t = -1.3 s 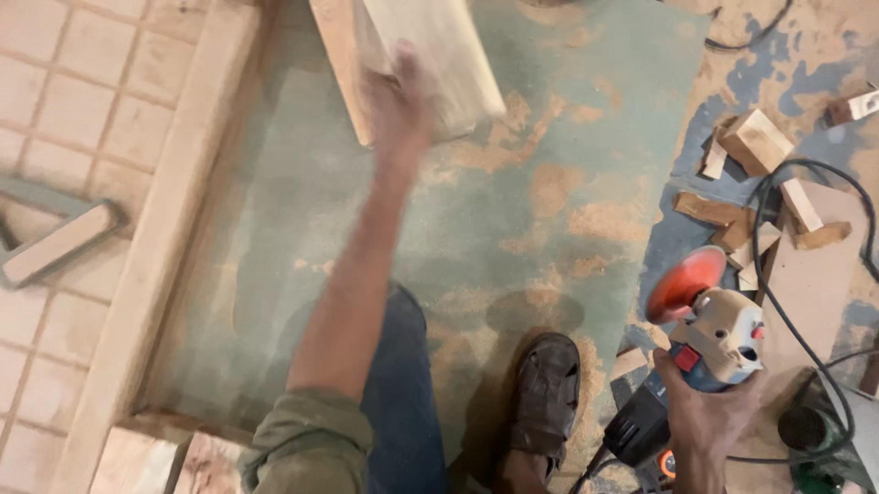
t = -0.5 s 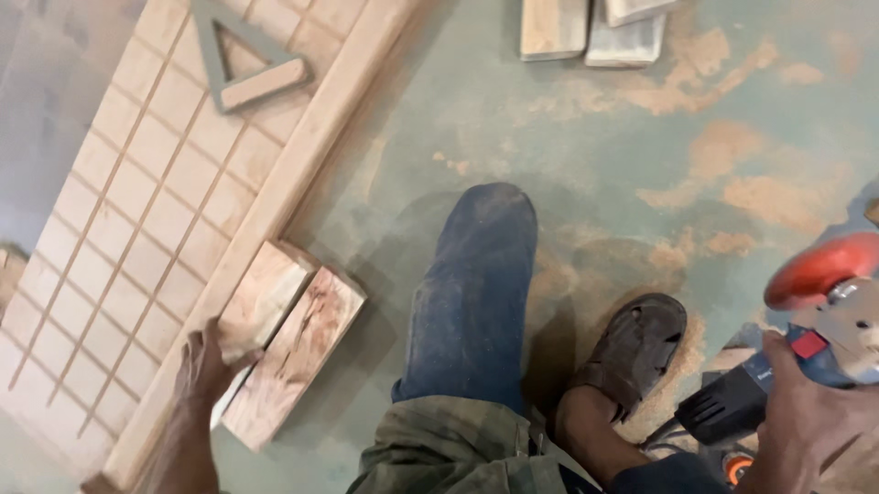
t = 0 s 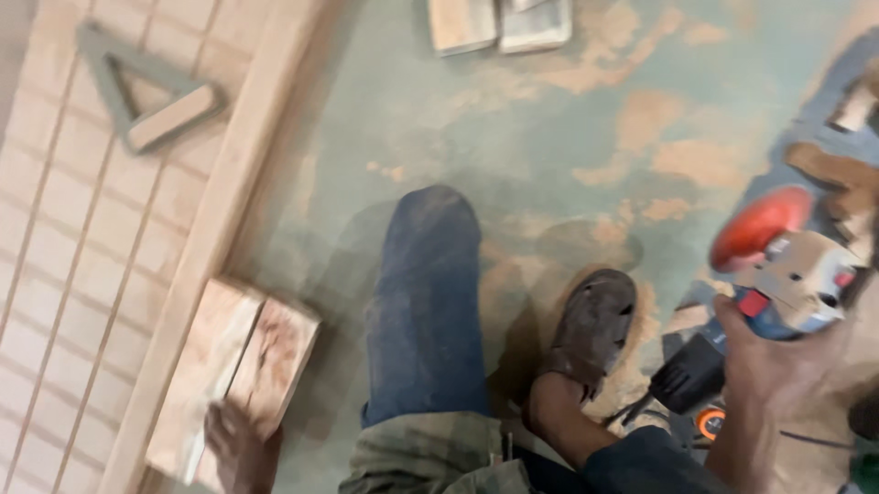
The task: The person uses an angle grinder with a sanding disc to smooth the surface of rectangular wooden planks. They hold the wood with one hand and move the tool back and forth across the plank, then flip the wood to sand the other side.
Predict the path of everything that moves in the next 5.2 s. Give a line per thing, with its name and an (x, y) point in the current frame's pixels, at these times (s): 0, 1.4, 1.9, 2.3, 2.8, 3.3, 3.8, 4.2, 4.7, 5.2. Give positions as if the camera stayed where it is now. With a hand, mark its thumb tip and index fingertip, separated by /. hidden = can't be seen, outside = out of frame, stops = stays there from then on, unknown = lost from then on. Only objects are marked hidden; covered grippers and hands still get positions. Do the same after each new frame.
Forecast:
angle grinder with orange sanding disc: (769, 295) (760, 349) (748, 304) (672, 202) (672, 185) (875, 295) (704, 253) (597, 217) (843, 259) (846, 306)
wooden plank with dark knot: (266, 384) (672, 149) (670, 119) (694, 124) (704, 122) (691, 120) (673, 128) (672, 128) (660, 132) (697, 92)
left hand: (280, 422)/(223, 400) (547, 175)/(536, 144) (584, 153)/(566, 114) (579, 172)/(582, 130) (573, 175)/(574, 134) (589, 159)/(581, 109) (559, 113)/(565, 119) (561, 120)/(567, 122) (563, 119)/(565, 121) (566, 146)/(550, 116)
right hand: (718, 307)/(833, 290) (718, 335)/(814, 340) (701, 303)/(802, 293) (640, 232)/(736, 180) (651, 230)/(738, 176) (831, 291)/outside (667, 280)/(761, 240) (587, 259)/(652, 198) (789, 265)/outside (805, 297)/outside

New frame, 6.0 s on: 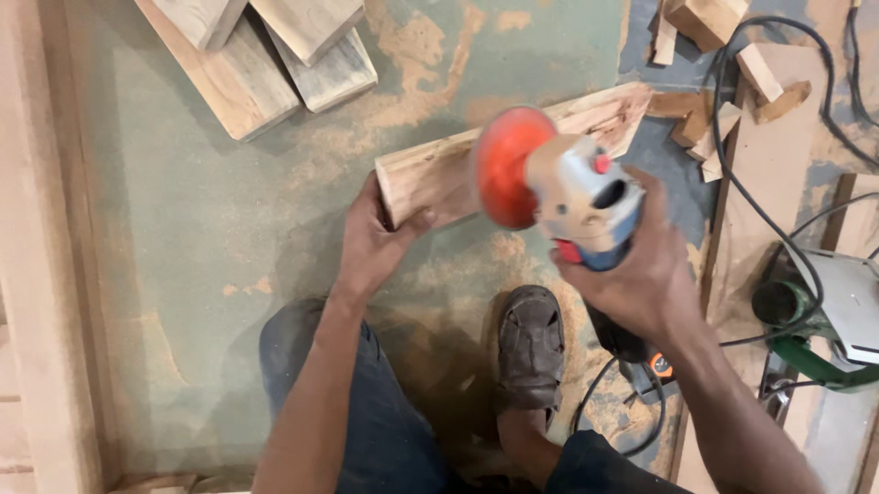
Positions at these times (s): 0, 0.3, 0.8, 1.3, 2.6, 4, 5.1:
angle grinder with orange sanding disc: (577, 209) (476, 205) (716, 159) (660, 226) (752, 219) (726, 328) (703, 297)
wooden plank with dark knot: (501, 154) (524, 143) (505, 152) (507, 140) (525, 122) (576, 122) (571, 117)
left hand: (432, 207)/(406, 161) (433, 210)/(413, 163) (434, 212)/(407, 168) (382, 152)/(383, 163) (400, 203)/(419, 206) (545, 164)/(601, 155) (540, 160)/(584, 135)
right hand: (557, 256)/(621, 166) (487, 262)/(529, 160) (679, 179)/(749, 140) (630, 261)/(703, 200) (723, 231)/(762, 196) (677, 346)/(760, 310) (663, 328)/(749, 285)

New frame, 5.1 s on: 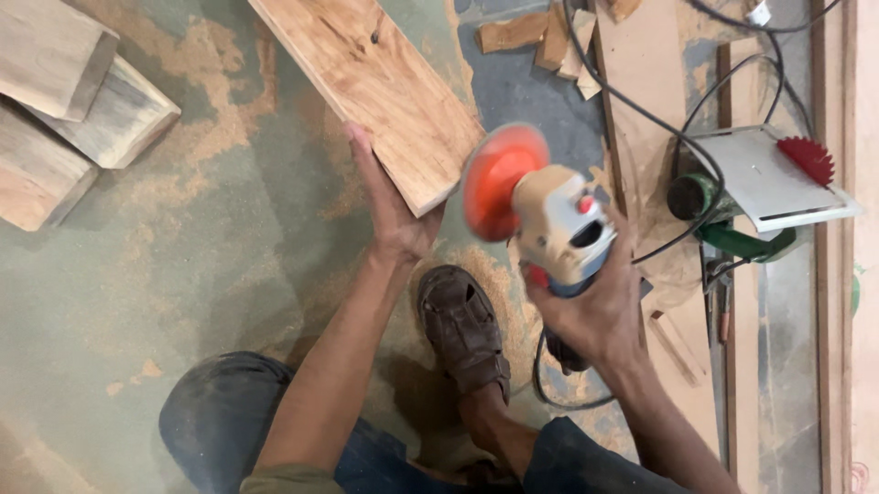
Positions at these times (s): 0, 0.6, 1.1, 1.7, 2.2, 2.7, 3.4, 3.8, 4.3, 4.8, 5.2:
angle grinder with orange sanding disc: (556, 233) (555, 232) (567, 224) (579, 218) (591, 236) (508, 239) (503, 231) (488, 242) (576, 229) (563, 238) (488, 258)
wooden plank with dark knot: (368, 85) (364, 80) (367, 84) (359, 73) (328, 82) (316, 85) (319, 81) (313, 79) (311, 81) (314, 100) (326, 94)
left hand: (347, 142)/(399, 98) (382, 153)/(373, 98) (362, 152)/(375, 96) (393, 172)/(371, 97) (324, 141)/(361, 124) (316, 147)/(360, 125) (312, 146)/(362, 134) (310, 144)/(363, 126) (276, 139)/(345, 121) (270, 131)/(362, 98) (275, 125)/(372, 80)
right hand: (529, 278)/(594, 207) (530, 272)/(594, 203) (535, 265)/(604, 202) (579, 211)/(595, 204) (554, 264)/(614, 212) (489, 288)/(557, 205) (486, 277)/(552, 193) (477, 294)/(538, 213) (541, 256)/(612, 196) (529, 268)/(596, 208) (477, 310)/(536, 227)

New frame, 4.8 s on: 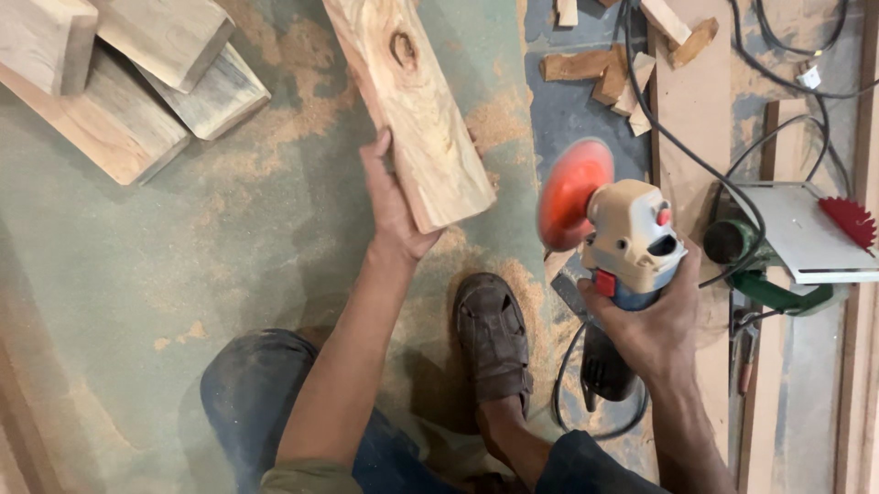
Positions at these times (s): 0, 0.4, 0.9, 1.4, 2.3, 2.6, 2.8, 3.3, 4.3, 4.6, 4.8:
angle grinder with orange sanding disc: (621, 261) (547, 270) (615, 254) (568, 249) (580, 239) (520, 272) (545, 259) (644, 250) (556, 223) (533, 236) (541, 221)
wooden plank with dark knot: (409, 103) (422, 99) (405, 104) (403, 102) (392, 99) (406, 90) (397, 90) (397, 85) (369, 87) stops
left hand: (369, 126)/(448, 107) (375, 121)/(461, 92) (403, 169)/(382, 89) (359, 129)/(421, 87) (356, 135)/(409, 87) (356, 132)/(421, 84) (360, 135)/(410, 90) (413, 135)/(429, 136) (352, 133)/(375, 118) stops
right hand: (583, 286)/(656, 236) (530, 319)/(599, 246) (579, 279)/(648, 231) (546, 290)/(613, 227) (555, 281)/(623, 219) (514, 320)/(574, 243) (530, 305)/(598, 235) (607, 268)/(674, 236) (526, 259)/(602, 193) (509, 287)/(579, 212) (515, 265)/(587, 196)

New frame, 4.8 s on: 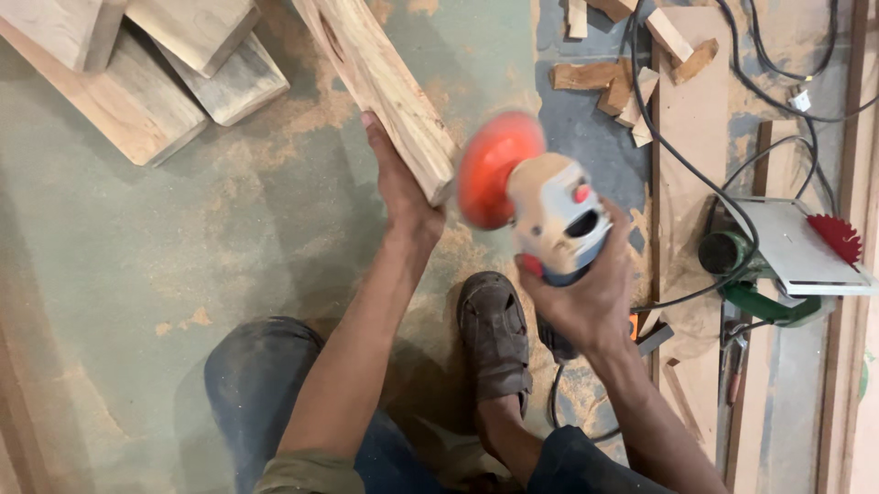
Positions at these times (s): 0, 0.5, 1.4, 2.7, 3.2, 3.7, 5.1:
angle grinder with orange sanding disc: (549, 220) (531, 231) (598, 250) (663, 246) (663, 248) (614, 238) (685, 172)
wooden plank with dark knot: (380, 85) (374, 80) outside stops
pinkish wooden plank with pale edge: hidden hidden outside (351, 206) (445, 177) (475, 160) (469, 153)
left hand: (365, 129)/(389, 115) (368, 134)/(398, 113) (15, 160)/outside (387, 235)/(315, 154) (370, 253)/(325, 174) (373, 173)/(364, 172) (368, 174)/(365, 171)
right hand: (523, 262)/(595, 196) (511, 281)/(577, 210) (565, 264)/(619, 220) (627, 257)/(693, 224) (628, 261)/(684, 225) (585, 264)/(646, 202) (657, 181)/(712, 144)

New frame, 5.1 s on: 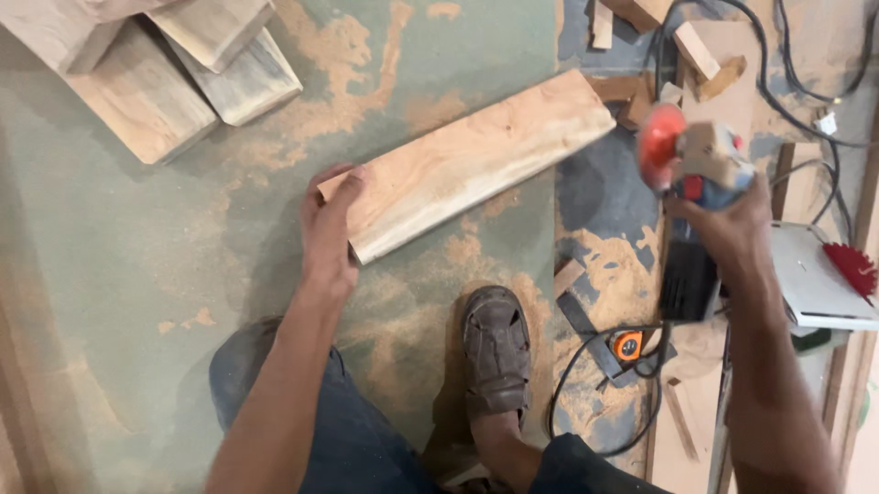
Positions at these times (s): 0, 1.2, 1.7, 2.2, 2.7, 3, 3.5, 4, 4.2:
angle grinder with orange sanding disc: (698, 192) (584, 186) (701, 195) (689, 234) (692, 250) (644, 232) (470, 205) (526, 174) (675, 131)
pinkish wooden plank with pale edge: (467, 165) (472, 168) (483, 157) (495, 155) (498, 129) (465, 156) (468, 126) (459, 153) (469, 146)
left hand: (362, 178)/(360, 173) (415, 230)/(386, 180) (403, 210)/(344, 149) (395, 260)/(413, 171) (414, 203)/(401, 185) (390, 213)/(363, 182) (397, 230)/(366, 183) (400, 231)/(374, 191) (400, 227)/(372, 190)
right hand: (668, 199)/(730, 164) (570, 234)/(629, 158) (669, 205)/(718, 169) (656, 245)/(693, 202) (659, 260)/(705, 222) (605, 256)/(664, 190) (480, 259)/(512, 154) (533, 226)/(577, 138) (649, 162)/(712, 111)

